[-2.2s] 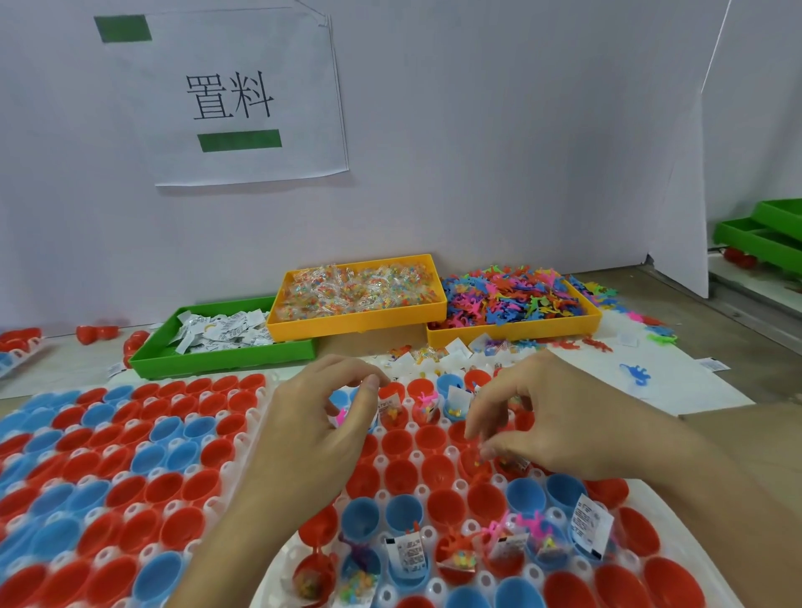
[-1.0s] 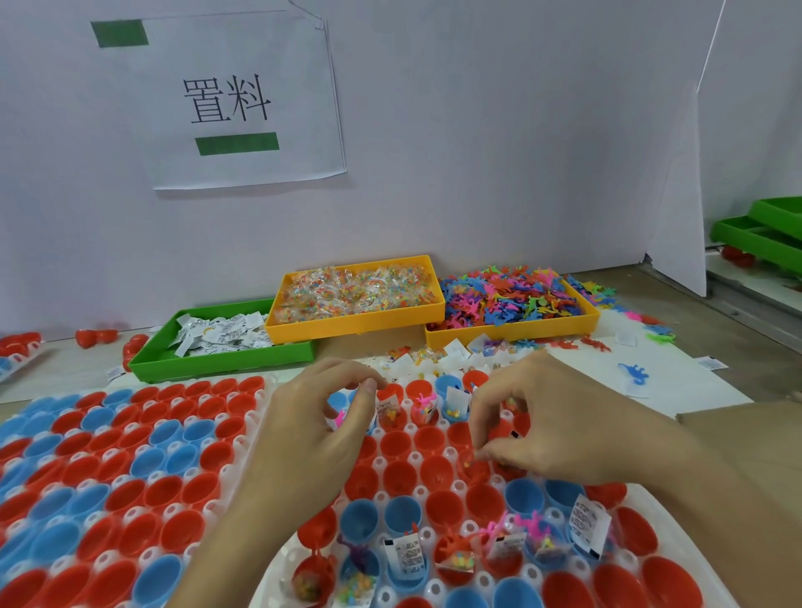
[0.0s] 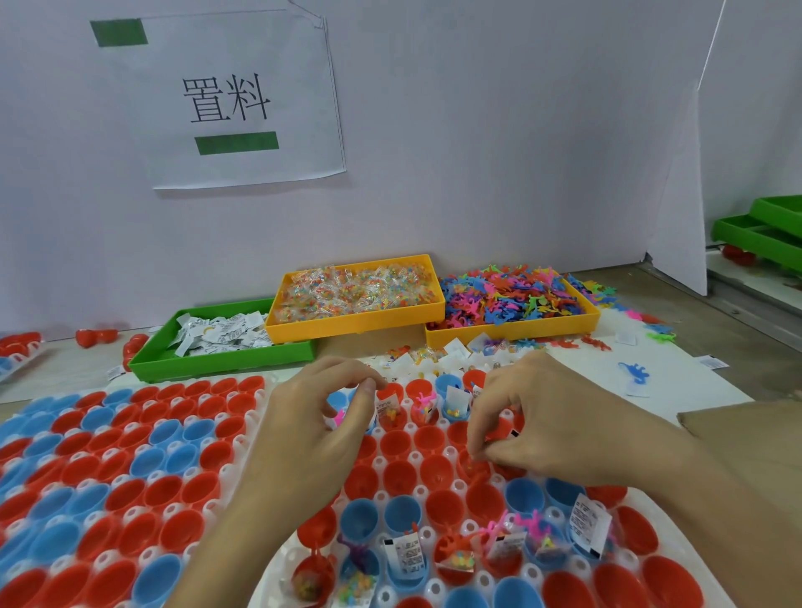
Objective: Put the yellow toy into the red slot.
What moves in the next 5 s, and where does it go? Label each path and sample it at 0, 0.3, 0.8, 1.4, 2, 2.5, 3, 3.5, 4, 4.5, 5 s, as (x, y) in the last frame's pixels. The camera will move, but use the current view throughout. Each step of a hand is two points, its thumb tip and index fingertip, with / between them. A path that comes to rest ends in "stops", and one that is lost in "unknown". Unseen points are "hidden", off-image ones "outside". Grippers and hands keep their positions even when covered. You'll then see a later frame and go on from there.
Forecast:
right hand: (476, 449)/(464, 459) (476, 451)/(461, 461) (481, 450)/(464, 462) (478, 436)/(465, 446) (482, 448)/(471, 460) (464, 459)/(475, 443) (461, 448)/(464, 457) (463, 449)/(454, 460) (469, 445)/(453, 466) (466, 443)/(449, 461) (464, 448)/(452, 467)

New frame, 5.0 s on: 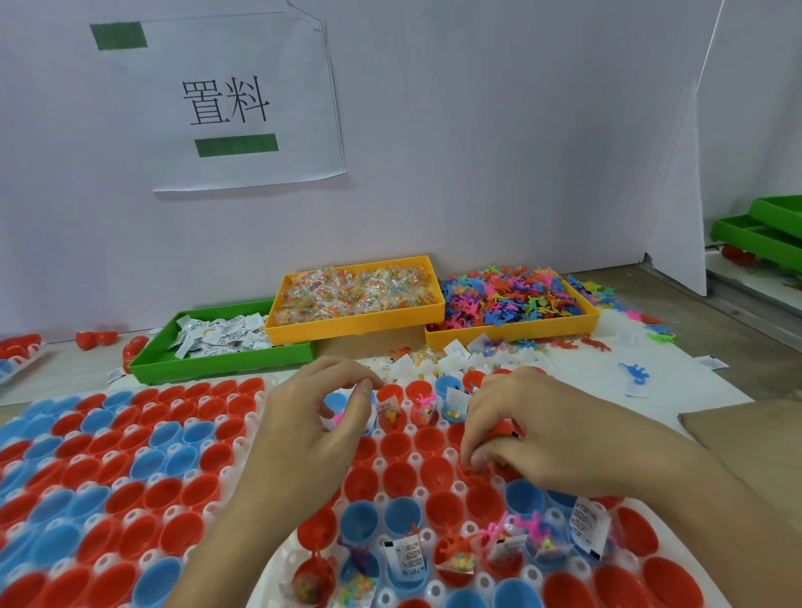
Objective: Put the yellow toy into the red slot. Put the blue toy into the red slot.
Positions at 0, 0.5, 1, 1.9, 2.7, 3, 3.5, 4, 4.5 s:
white printed paper slip: (637, 390) hidden hidden hidden (582, 348) (456, 388) (429, 413) (438, 401) (475, 439)
left hand: (363, 381)/(388, 391) (363, 379)/(388, 389) (363, 381)/(388, 389) (367, 380)/(391, 390) (368, 381)/(393, 392) (400, 394)/(414, 396) (434, 407)/(434, 420) (438, 411)/(445, 397) (409, 399)/(412, 394)
right hand: (464, 449)/(452, 469) (534, 344)/(516, 350) (617, 389)/(636, 396) (635, 357)/(635, 376) (580, 348)/(591, 361) (472, 385)/(470, 387) (443, 405)/(451, 418) (449, 409)/(443, 402) (476, 436)/(471, 434)

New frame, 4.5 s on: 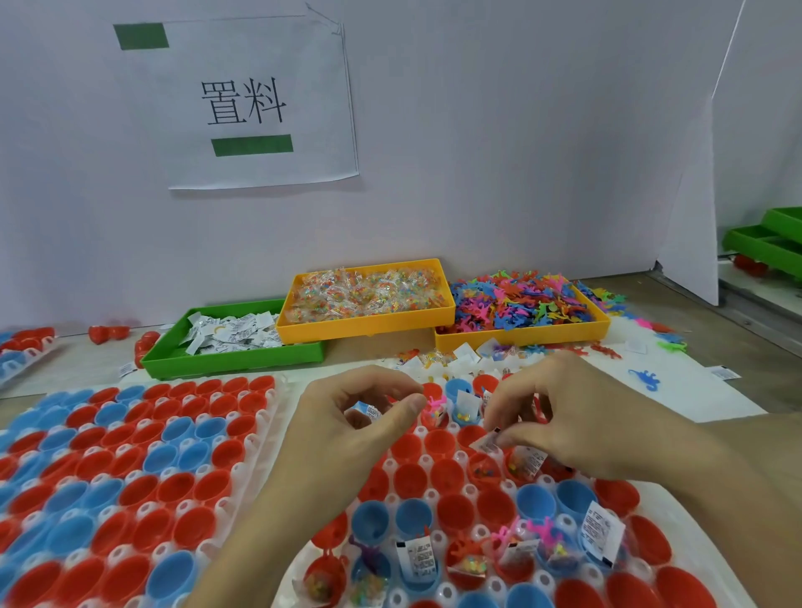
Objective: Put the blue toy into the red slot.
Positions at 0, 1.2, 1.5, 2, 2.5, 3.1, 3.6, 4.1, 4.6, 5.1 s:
white printed paper slip: (487, 443) (487, 456) stops
blue plastic toy figure: (647, 379) (647, 379) (647, 379) (647, 379) (647, 379) (647, 379) (647, 379) (634, 366) (459, 414) (420, 414)
left hand: (424, 400)/(427, 396) (410, 395)/(421, 395) (411, 397)/(422, 397) (424, 428)/(454, 423) (440, 438)/(471, 424) (423, 424)/(454, 422) (390, 403)/(420, 409) (385, 396)/(412, 400) (455, 426)/(449, 413) (409, 414)/(417, 417)
right hand: (488, 440)/(483, 438) (477, 448)/(464, 453) (484, 444)/(463, 457) (491, 432)/(467, 446) (482, 441)/(468, 453) (486, 443)/(468, 455) (622, 336)/(613, 330) (635, 361)/(626, 355) (468, 420)/(455, 405) (532, 332)/(515, 322)

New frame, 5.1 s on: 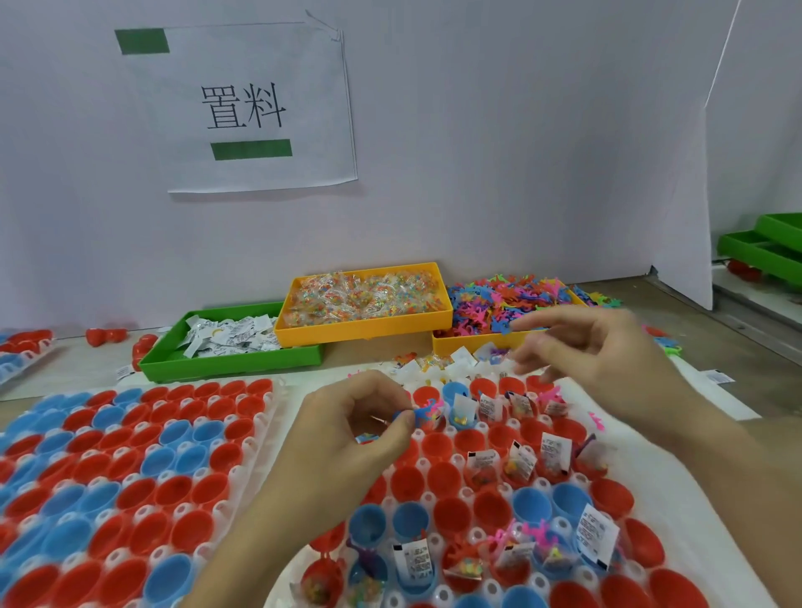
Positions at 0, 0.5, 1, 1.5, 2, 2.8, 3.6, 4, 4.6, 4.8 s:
blue plastic toy figure: (417, 417) (429, 455) (435, 468) (436, 470) (438, 466) (435, 477) (431, 481) (431, 482) (434, 479) (434, 475)
small clear bag of colorful pieces: hidden hidden hidden hidden (516, 353) (531, 321) (449, 446) (440, 465) stops
left hand: (406, 417)/(414, 420) (428, 445)/(448, 455) (443, 456)/(455, 460) (445, 453)/(458, 454) (446, 449)/(461, 447) (445, 451)/(450, 446) (429, 455)/(439, 456) stops
right hand: (528, 337)/(511, 326) (611, 348)/(593, 346) (559, 341)/(538, 344) (523, 320)/(509, 354) (517, 318)/(509, 352) (529, 318)/(530, 293) (438, 439)/(436, 439) (430, 450)/(426, 454) (429, 452)/(426, 459) (428, 445)/(423, 450)

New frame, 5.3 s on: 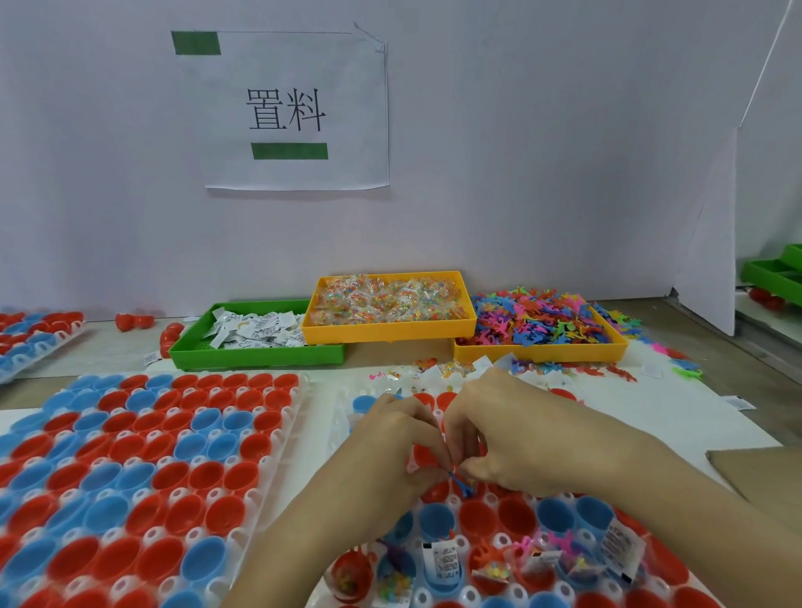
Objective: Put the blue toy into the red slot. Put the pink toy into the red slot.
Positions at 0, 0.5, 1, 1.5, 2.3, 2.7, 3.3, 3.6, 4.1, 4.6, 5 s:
white paper slip: (482, 364) (482, 364) (482, 364) (482, 364) (479, 348) (472, 433) (473, 436) (474, 438) (475, 440) (468, 470) (468, 470)
left hand: (455, 467)/(463, 462) (452, 467)/(462, 461) (457, 469)/(463, 466) (442, 448)/(456, 448) (444, 469)/(485, 449) (454, 474)/(478, 462) (458, 478)/(474, 469) (459, 477)/(474, 471) (458, 477)/(477, 469) (451, 478)/(456, 461) (457, 475)/(461, 470)
right hand: (457, 460)/(451, 467) (465, 460)/(450, 466) (461, 414)/(454, 427) (493, 343)/(476, 349) (479, 329)/(476, 338) (468, 417)/(469, 423) (459, 448)/(459, 447) (459, 452)/(459, 453) (475, 456)/(458, 458) (474, 438)/(462, 440) (557, 327)/(562, 350)

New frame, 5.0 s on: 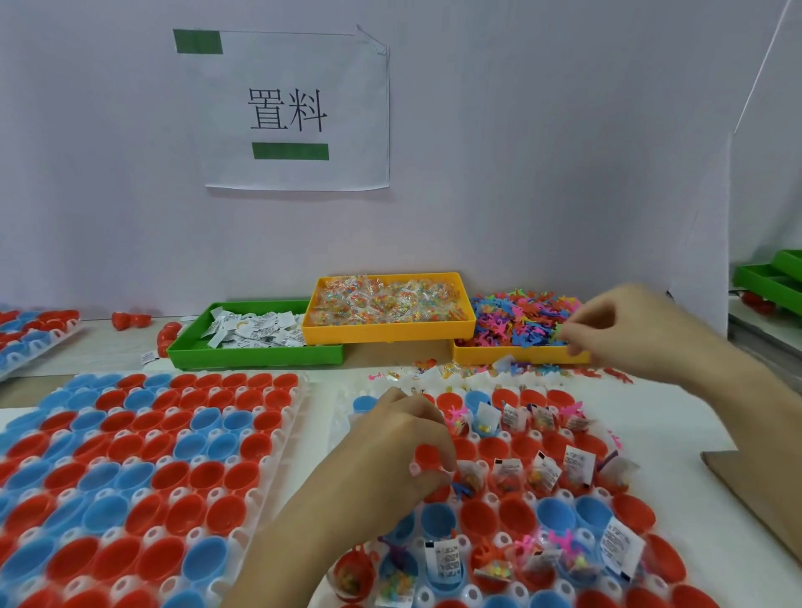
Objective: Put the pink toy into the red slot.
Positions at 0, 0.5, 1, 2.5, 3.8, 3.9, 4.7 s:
pink plastic toy figure: (615, 440) (615, 440) (620, 437) (539, 420) (443, 468) (441, 467) (426, 460)
left hand: (459, 475)/(462, 470) (464, 463)/(459, 463) (443, 429)/(447, 433) (509, 453)/(520, 439) (433, 465)/(448, 467) (433, 464)/(448, 466) (433, 461)/(445, 460)
right hand: (557, 329)/(562, 351) (623, 376)/(609, 376) (613, 442)/(600, 427) (518, 449)/(502, 419) (569, 354)/(559, 349) (548, 350)/(541, 352) (446, 366)/(441, 363)

